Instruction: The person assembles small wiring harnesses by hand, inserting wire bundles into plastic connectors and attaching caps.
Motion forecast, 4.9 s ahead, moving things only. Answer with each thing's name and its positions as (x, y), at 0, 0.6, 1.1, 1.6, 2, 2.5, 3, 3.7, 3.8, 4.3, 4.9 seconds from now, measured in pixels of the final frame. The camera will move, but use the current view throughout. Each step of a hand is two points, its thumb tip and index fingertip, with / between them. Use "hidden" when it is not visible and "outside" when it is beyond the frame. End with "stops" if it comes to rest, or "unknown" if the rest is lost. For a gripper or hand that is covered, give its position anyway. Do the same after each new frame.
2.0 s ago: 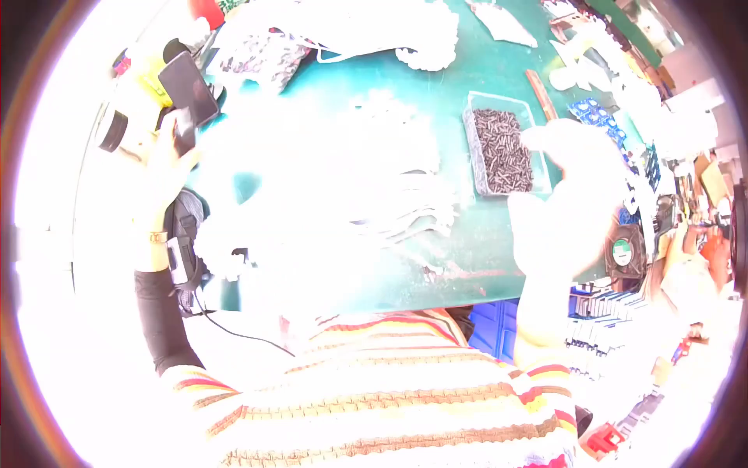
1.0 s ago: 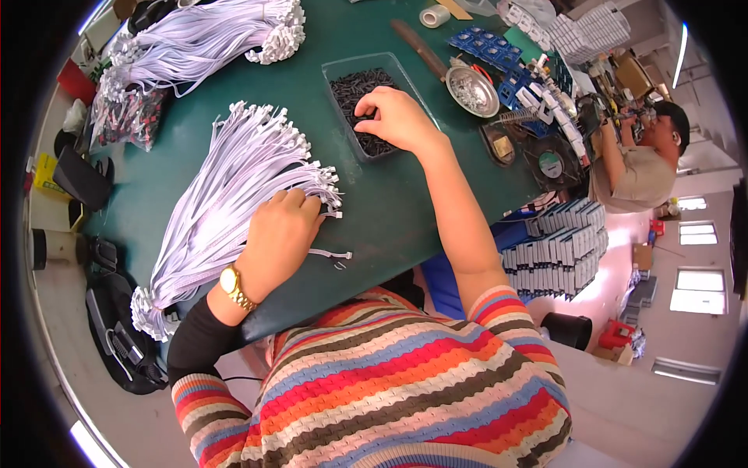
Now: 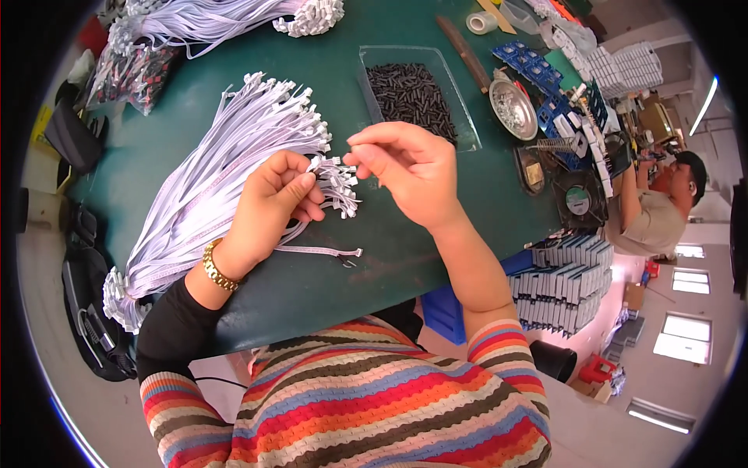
white ribbon cable with connector: (313, 166) (351, 262) (332, 238) stops
white ribbon cable with connector: hidden hidden hidden (294, 155) (303, 160) (294, 161) (298, 157) (306, 158) (308, 157) stops
small black sleeve: (349, 145) (337, 139) (343, 130) (327, 140) (321, 144) (303, 172) (308, 168) (315, 166) stops
left hand: (308, 175)/(313, 173) (346, 270)/(346, 260) (321, 180)/(324, 171) (298, 160)/(299, 169) (305, 167)/(307, 172) (295, 169)/(296, 172) (300, 165)/(302, 171) (306, 169)/(308, 170) (307, 168)/(310, 172) stops
right hand: (359, 151)/(352, 139) (347, 143)/(345, 136) (350, 140)/(350, 132) (335, 142)/(327, 134) (327, 148)/(323, 140) (311, 179)/(310, 172) (403, 129)/(406, 122) (404, 119)/(407, 113) (409, 110)/(411, 103) (394, 126)/(398, 115) (355, 126)/(351, 110)

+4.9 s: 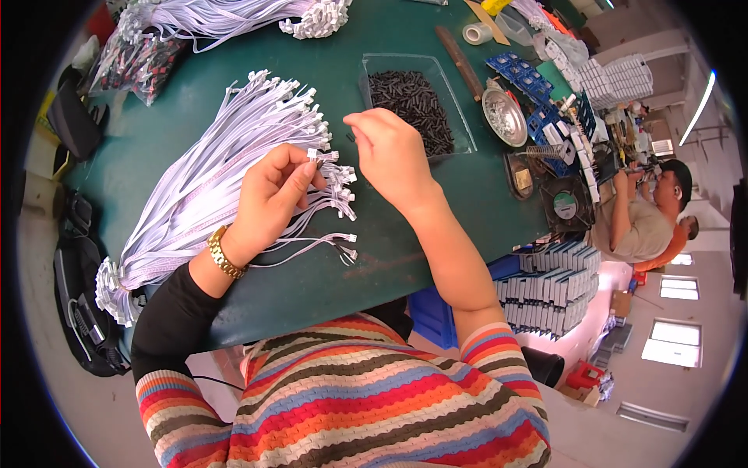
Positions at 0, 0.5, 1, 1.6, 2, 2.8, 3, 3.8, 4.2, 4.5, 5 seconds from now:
white ribbon cable with connector: (312, 154) (312, 156) (311, 154) (315, 159) (316, 159) (312, 168) (324, 175) (327, 192) (328, 191) (328, 182) (332, 181)
small black sleeve: (349, 137) (341, 136) (332, 135) (323, 152) (324, 155) (319, 169) hidden hidden hidden hidden hidden
left hand: (311, 165)/(311, 172) (310, 168)/(311, 170) (308, 167)/(310, 171) (313, 170)/(315, 172) (312, 170)/(315, 172) (314, 181)/(302, 134) (321, 190)/(303, 124) (326, 197)/(300, 119) (330, 199)/(322, 137) (331, 193)/(328, 183) (332, 196)/(330, 189)
right hand: (353, 129)/(350, 114) (353, 148)/(354, 137) (340, 139)/(339, 135) (331, 158)/(328, 148) (332, 162)/(330, 152) (328, 172)/(324, 162) (332, 172)/(327, 164) (337, 187)/(332, 179) (339, 183)/(331, 175) (341, 180)/(340, 178) (350, 188)/(356, 182)

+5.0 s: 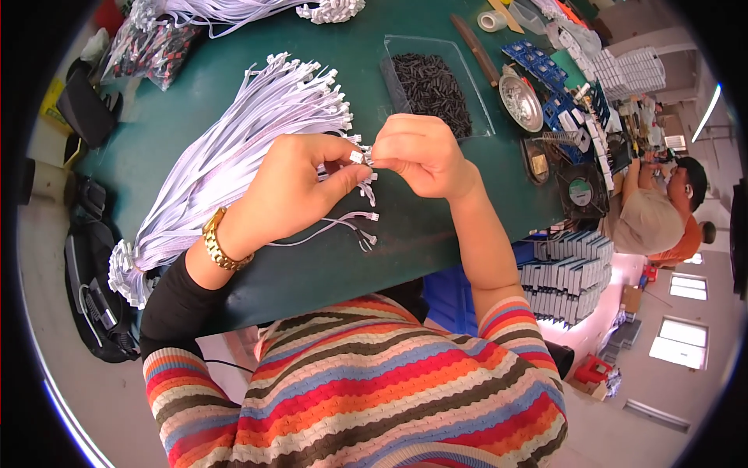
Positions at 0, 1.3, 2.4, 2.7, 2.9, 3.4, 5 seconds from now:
white ribbon cable with connector: (356, 157) (348, 230) hidden hidden hidden hidden hidden
white ribbon cable with connector: hidden (346, 168) (300, 114) (315, 117) (326, 130) (346, 153) (341, 145)
small black sleeve: hidden hidden hidden hidden hidden (418, 73) (348, 132)
left hand: (355, 173)/(353, 166) (335, 171)/(338, 168) (296, 129)/(300, 126) (308, 124)/(309, 122) (316, 132)/(318, 131) (337, 157)/(339, 160) (331, 146)/(332, 157)
right hand: (374, 164)/(380, 158) (360, 188)/(362, 174) (317, 87)/(314, 80) (409, 90)/(415, 79) (402, 92)/(407, 80) (420, 76)/(425, 72) (354, 135)/(354, 130)

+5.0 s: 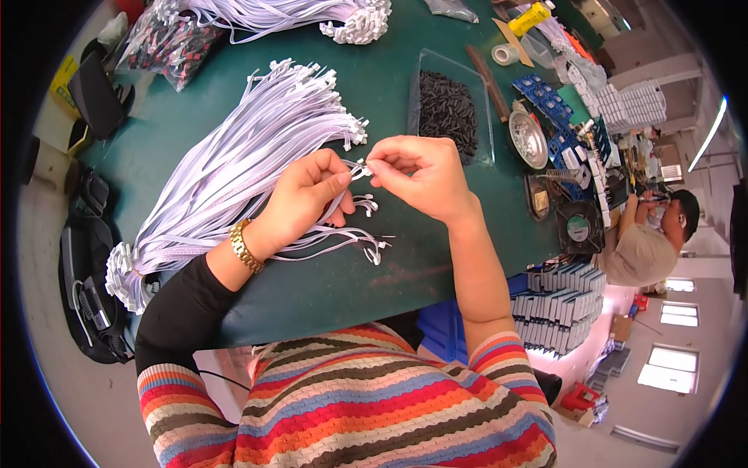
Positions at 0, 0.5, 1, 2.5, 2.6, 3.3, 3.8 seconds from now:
small black sleeve: hidden hidden hidden hidden (435, 124) (362, 161) (362, 158)
right hand: (372, 164)/(372, 159) (379, 167)/(379, 162) (379, 173)/(376, 168) (435, 136)/(438, 127) (440, 129)/(444, 122) (371, 164)/(367, 157) (374, 163)/(368, 154)

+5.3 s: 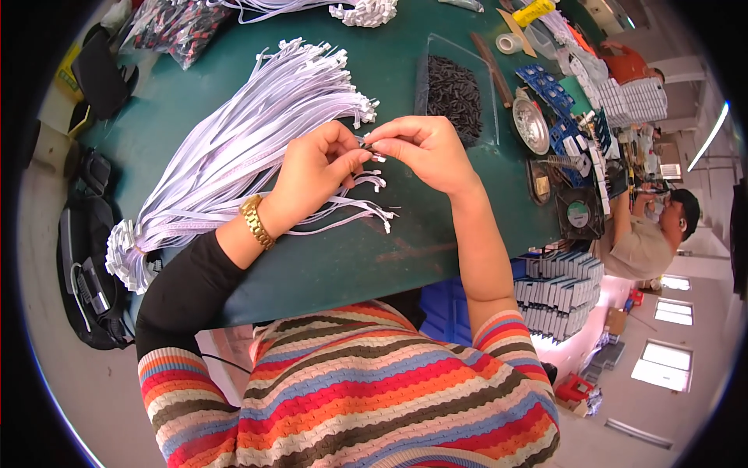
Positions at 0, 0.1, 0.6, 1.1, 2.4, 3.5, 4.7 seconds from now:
white ribbon cable with connector: (375, 157) (376, 156) (355, 154) (361, 158) (376, 171) hidden hidden
left hand: (367, 156)/(356, 156) (366, 155)/(355, 155) (360, 158)/(351, 135) (366, 173)/(345, 102) (354, 126)/(361, 145) (340, 148)/(341, 149) (347, 147)/(349, 149)
right hand: (376, 146)/(369, 140) (376, 147)/(367, 139) (370, 150)/(362, 141) (364, 161)/(355, 149) (392, 164)/(394, 159) (425, 105)/(424, 95) (432, 94)/(432, 85)

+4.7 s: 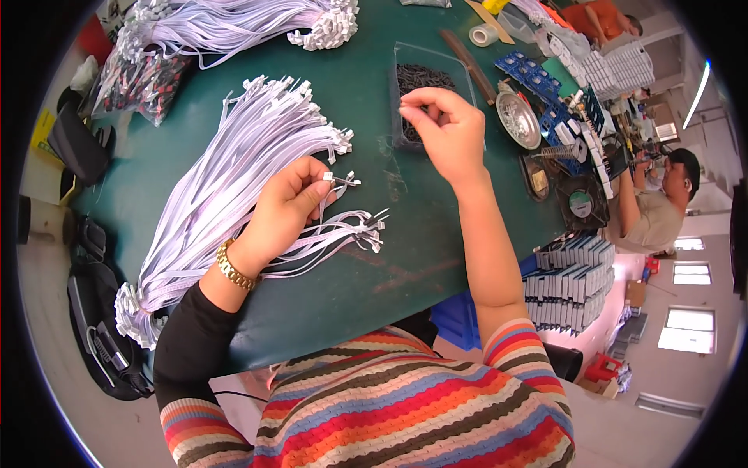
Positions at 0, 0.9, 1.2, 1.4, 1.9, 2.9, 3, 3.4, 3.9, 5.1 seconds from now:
small black sleeve: (401, 106) (340, 181) (336, 186) (332, 184) (329, 182) (334, 183) (335, 183) hidden hidden hidden
small black sleeve: hidden hidden hidden (353, 171) (337, 158) (332, 163) (334, 165) hidden hidden hidden
left hand: (328, 183)/(330, 184) (324, 175)/(326, 178) (326, 177)/(328, 179) (321, 175)/(326, 180) (321, 175)/(323, 177) (325, 176)/(326, 180) (326, 177)/(327, 180) (326, 176)/(326, 179) (336, 188)/(321, 184) (331, 199)/(325, 182)
right hand: (408, 111)/(406, 101) (353, 180)/(342, 159) (345, 182)/(330, 158) (352, 169)/(345, 143) (344, 162)/(343, 148) (339, 167)/(352, 121) (339, 169)/(351, 122) (333, 173)/(331, 157) (342, 180)/(338, 178) (340, 179)/(337, 172)

